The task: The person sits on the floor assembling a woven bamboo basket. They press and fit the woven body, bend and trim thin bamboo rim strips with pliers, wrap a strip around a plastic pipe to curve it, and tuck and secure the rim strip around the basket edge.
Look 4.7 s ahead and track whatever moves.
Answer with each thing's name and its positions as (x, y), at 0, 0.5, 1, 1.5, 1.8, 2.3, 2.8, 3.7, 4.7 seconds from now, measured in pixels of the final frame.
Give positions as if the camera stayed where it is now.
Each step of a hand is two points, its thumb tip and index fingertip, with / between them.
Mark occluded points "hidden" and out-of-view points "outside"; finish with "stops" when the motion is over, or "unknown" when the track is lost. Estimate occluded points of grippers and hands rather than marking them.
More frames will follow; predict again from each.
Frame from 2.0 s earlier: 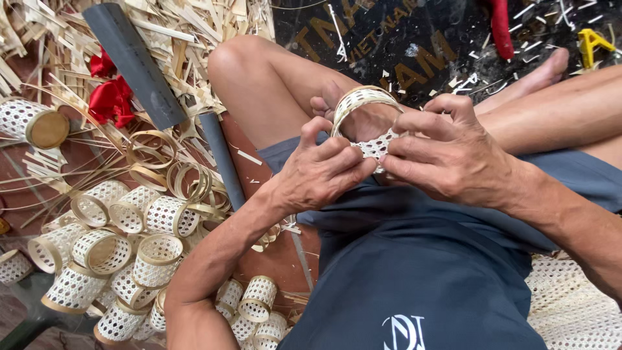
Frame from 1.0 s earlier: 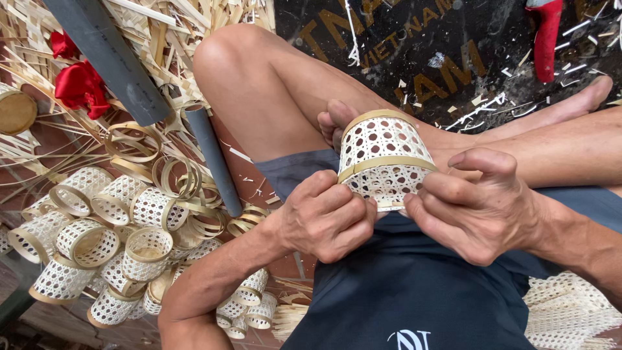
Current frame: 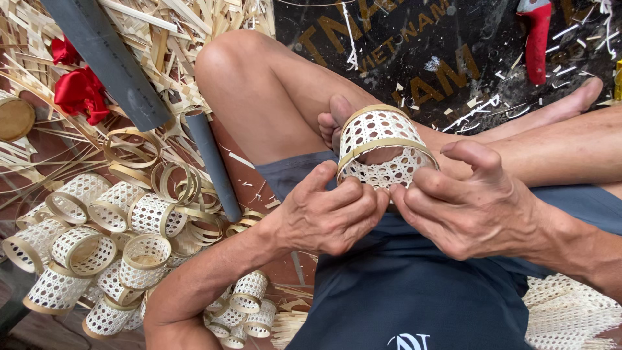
woven bamboo basket body: (385, 152) (382, 156) (380, 176) (403, 174) (431, 158) (450, 86) (452, 82) (462, 95) (469, 121)
left hand: (364, 215)/(382, 191) (367, 222)/(381, 201) (367, 231)/(381, 213) (410, 248)/(413, 233) (392, 225)/(406, 206) (408, 104)/(422, 94) (421, 95)/(428, 75) (433, 84)/(442, 61) (436, 81)/(439, 74)
right hand: (422, 210)/(401, 190) (419, 220)/(394, 200) (471, 200)/(454, 187) (453, 196)/(444, 162) (485, 202)/(489, 187) (442, 121)/(447, 117) (442, 125)/(448, 118) (438, 103)/(423, 100) (485, 89)/(493, 69)

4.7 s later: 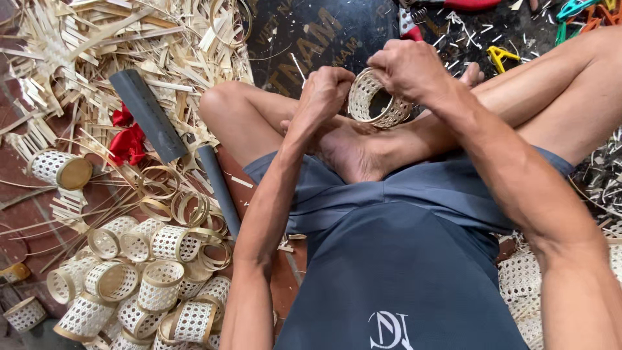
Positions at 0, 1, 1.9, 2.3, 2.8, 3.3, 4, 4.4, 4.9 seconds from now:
woven bamboo basket body: (380, 98) (380, 117) (393, 145) (378, 146) (371, 148) (375, 144) (364, 141) (359, 93) (368, 64)
left hand: (350, 78)/(354, 76) (355, 90)/(356, 90) (376, 146)/(369, 116) (350, 151)/(351, 123) (367, 148)/(366, 125) (358, 134)/(359, 124) (350, 126)/(339, 129) (339, 119)/(325, 94) (353, 70)/(344, 52)
right hand: (375, 71)/(375, 59) (399, 81)/(396, 81) (401, 122)/(409, 124) (387, 147)/(388, 117) (392, 142)/(381, 121) (392, 127)/(384, 112) (391, 138)/(386, 120) (388, 109)/(391, 78) (387, 68)/(382, 49)

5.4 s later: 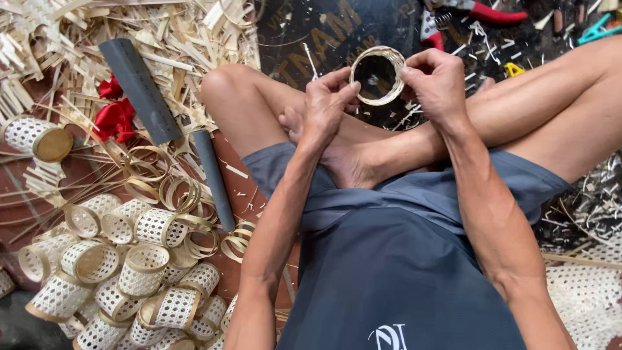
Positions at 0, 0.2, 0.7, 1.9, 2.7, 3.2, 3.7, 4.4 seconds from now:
woven bamboo basket body: (378, 76) (373, 75) (379, 79) (382, 54) (377, 53) (380, 55) (378, 54) (380, 72)
left hand: (358, 82)/(353, 65) (353, 84)/(347, 79) (363, 87)/(355, 76) (367, 75)/(353, 63) (364, 65)/(349, 47) (368, 71)/(360, 53) (345, 54)/(343, 43) (354, 91)/(343, 80)
right hand: (403, 66)/(404, 64) (393, 67)/(397, 65) (397, 68)/(400, 61) (390, 76)/(405, 34) unknown

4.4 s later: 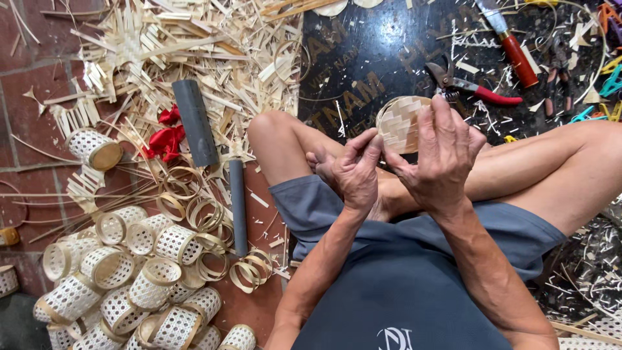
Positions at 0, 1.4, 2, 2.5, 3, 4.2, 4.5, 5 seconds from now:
woven bamboo basket body: (400, 129) (404, 120) (404, 110) (405, 106) (404, 106) (410, 108) (410, 112) (401, 106)
round woven bamboo base disc: (406, 123) (404, 117) (404, 107) (405, 103) (405, 104) (411, 106) (410, 110) (403, 135)
left hand: (378, 141)/(370, 132) (383, 122)/(381, 114) (387, 119)/(379, 101) (391, 111)/(379, 91) (394, 114)/(381, 92) (398, 93)/(398, 81) (395, 113)/(390, 93) (379, 139)/(375, 131)
right hand: (386, 143)/(427, 107) (425, 119)/(429, 113) (418, 116)/(426, 103) (415, 105)/(422, 94) (412, 98)/(422, 91) (420, 79)/(411, 68) (426, 92)/(421, 77) (426, 134)/(435, 123)

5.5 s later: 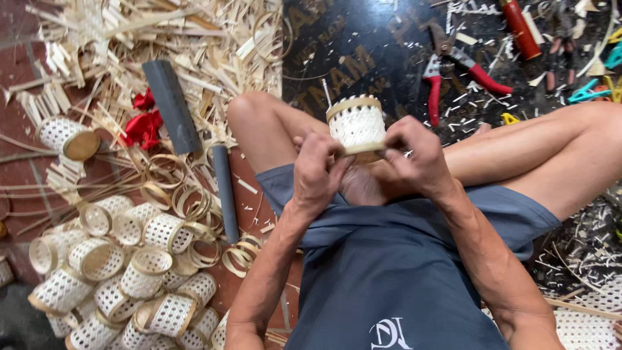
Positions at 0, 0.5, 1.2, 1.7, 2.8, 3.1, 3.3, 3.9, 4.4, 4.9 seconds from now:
woven bamboo basket body: (357, 126) (362, 128) (390, 96) stops
round woven bamboo base disc: (362, 152) (363, 133) (390, 96) stops
thin bamboo rim strip: hidden hidden hidden hidden outside (318, 93) (336, 112) (357, 137) (310, 158) (353, 146)
knife with red-brown handle: (514, 14) (514, 14) (514, 14) (514, 14) (514, 14) (514, 14) (514, 14) (514, 14) (514, 14) outside
left hand: (346, 156)/(338, 147) (344, 142)/(338, 136) (364, 93)/(364, 89) (274, 112)/(270, 108) (261, 94)/(258, 88) (277, 71)/(281, 54) (305, 88)/(309, 71) (326, 120)/(336, 86) (292, 119)/(303, 102) (349, 139)/(359, 123)
right hand: (385, 149)/(391, 140) (383, 135)/(391, 133) (406, 104)/(411, 107) outside outside/(342, 8) (361, 121)/(363, 125) (379, 146)/(377, 150) (384, 173)/(389, 161) (455, 59)/(458, 54) outside

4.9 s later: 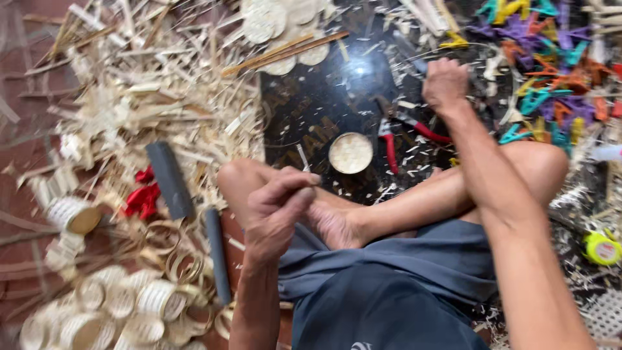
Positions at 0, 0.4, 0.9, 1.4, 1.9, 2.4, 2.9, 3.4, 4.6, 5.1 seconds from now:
thin bamboo rim strip: (311, 199) (315, 223) (297, 233) (300, 232) (293, 235) (275, 241) (270, 264) (263, 261) (218, 229) (287, 202)
knife with red-brown handle: (426, 68) (449, 150) (393, 272) (386, 282) (385, 287) (370, 280) (345, 294) (312, 292) (374, 141) hidden
left hand: (307, 194)/(314, 182) (324, 228)/(328, 218) (342, 261)/(344, 250) (343, 268)/(346, 256) (345, 275)/(344, 263) (332, 271)/(329, 258) (298, 283)/(295, 270) (294, 293)/(286, 269) (205, 240)/(219, 231) (273, 220)/(276, 211)
right hand: (420, 78)/(431, 68) (428, 143)/(426, 143) (399, 278)/(366, 244) (394, 294)/(360, 260) (394, 296)/(360, 268) (369, 290)/(341, 262) (330, 282)/(295, 278) (306, 300)/(287, 277) (353, 83)/(348, 95) (307, 178)/(290, 158)

